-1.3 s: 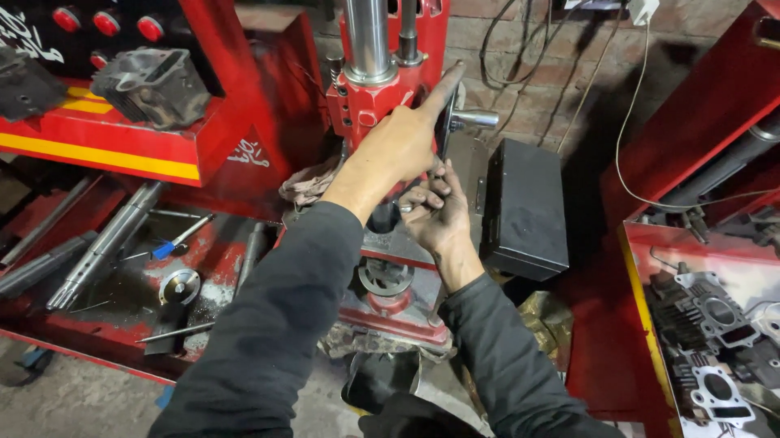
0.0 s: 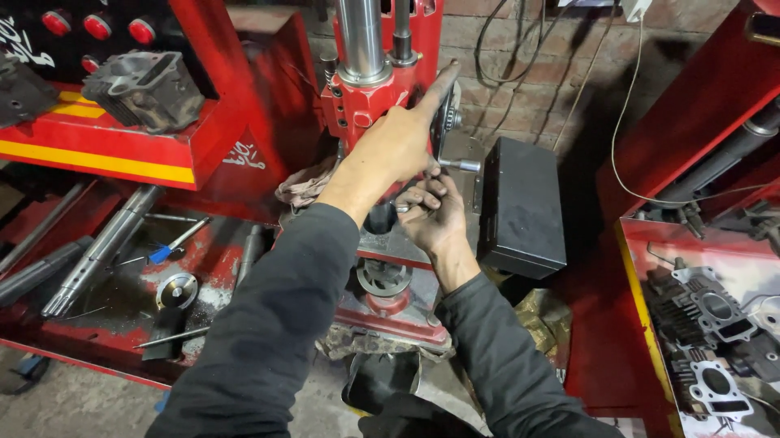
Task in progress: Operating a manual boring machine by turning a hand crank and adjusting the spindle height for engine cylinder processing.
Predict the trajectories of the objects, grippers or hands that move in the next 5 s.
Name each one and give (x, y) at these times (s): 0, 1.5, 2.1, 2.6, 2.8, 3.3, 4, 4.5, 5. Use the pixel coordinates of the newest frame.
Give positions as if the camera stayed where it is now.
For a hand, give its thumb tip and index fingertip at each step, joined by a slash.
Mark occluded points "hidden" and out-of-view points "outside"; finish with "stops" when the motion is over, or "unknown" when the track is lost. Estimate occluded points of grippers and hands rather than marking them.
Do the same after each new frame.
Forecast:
small cylindrical metal tool bit: (401, 208) (407, 227) (407, 227) (407, 227) hidden hidden hidden hidden hidden
left hand: (417, 161)/(453, 64) (421, 162)/(453, 66) (434, 171)/(448, 67) (459, 177)/(428, 108) (442, 160)/(425, 124) (426, 145)/(412, 153) (428, 141)/(430, 145) (428, 128)/(428, 143) (424, 130)/(423, 147)
right hand: (435, 173)/(438, 174) (441, 116)/(464, 57) (445, 147)/(448, 50) (432, 161)/(452, 69) (430, 159)/(457, 80) (426, 106)/(448, 65) (434, 95)/(443, 75) (429, 102)/(445, 73) (431, 107)/(445, 92)

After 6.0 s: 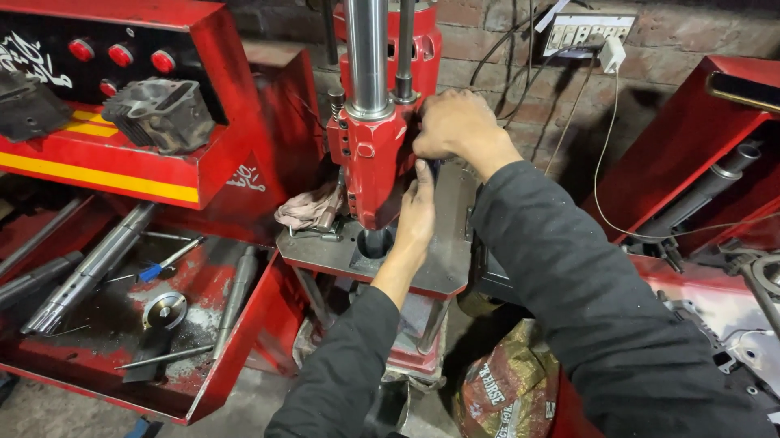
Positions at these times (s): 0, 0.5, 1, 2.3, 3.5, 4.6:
left hand: (424, 158)/(421, 183) (424, 161)/(418, 185) (425, 160)/(418, 185) (447, 154)/(430, 175) stops
right hand: (416, 142)/(436, 129) (415, 140)/(437, 129) (415, 142)/(438, 128) (412, 154)/(430, 137) (408, 154)/(434, 127) (403, 156)/(430, 131)

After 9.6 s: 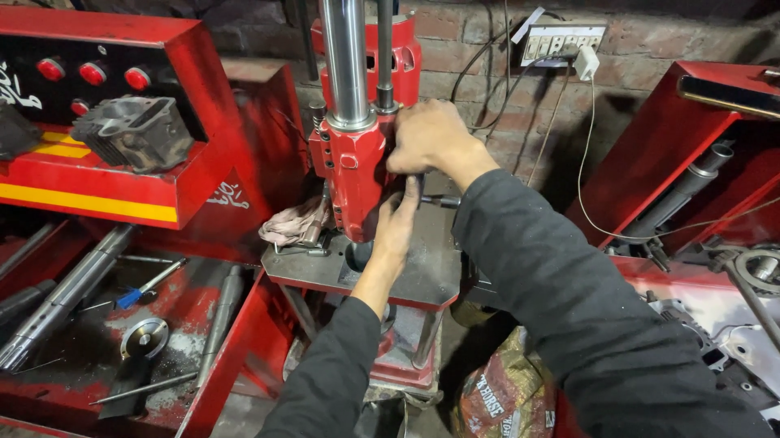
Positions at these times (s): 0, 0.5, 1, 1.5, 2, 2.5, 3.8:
left hand: (417, 169)/(415, 188) (414, 173)/(417, 191) (414, 173)/(413, 189) (412, 176)/(416, 194) (421, 178)/(404, 182) (231, 205)/(177, 191) (421, 172)/(418, 188)

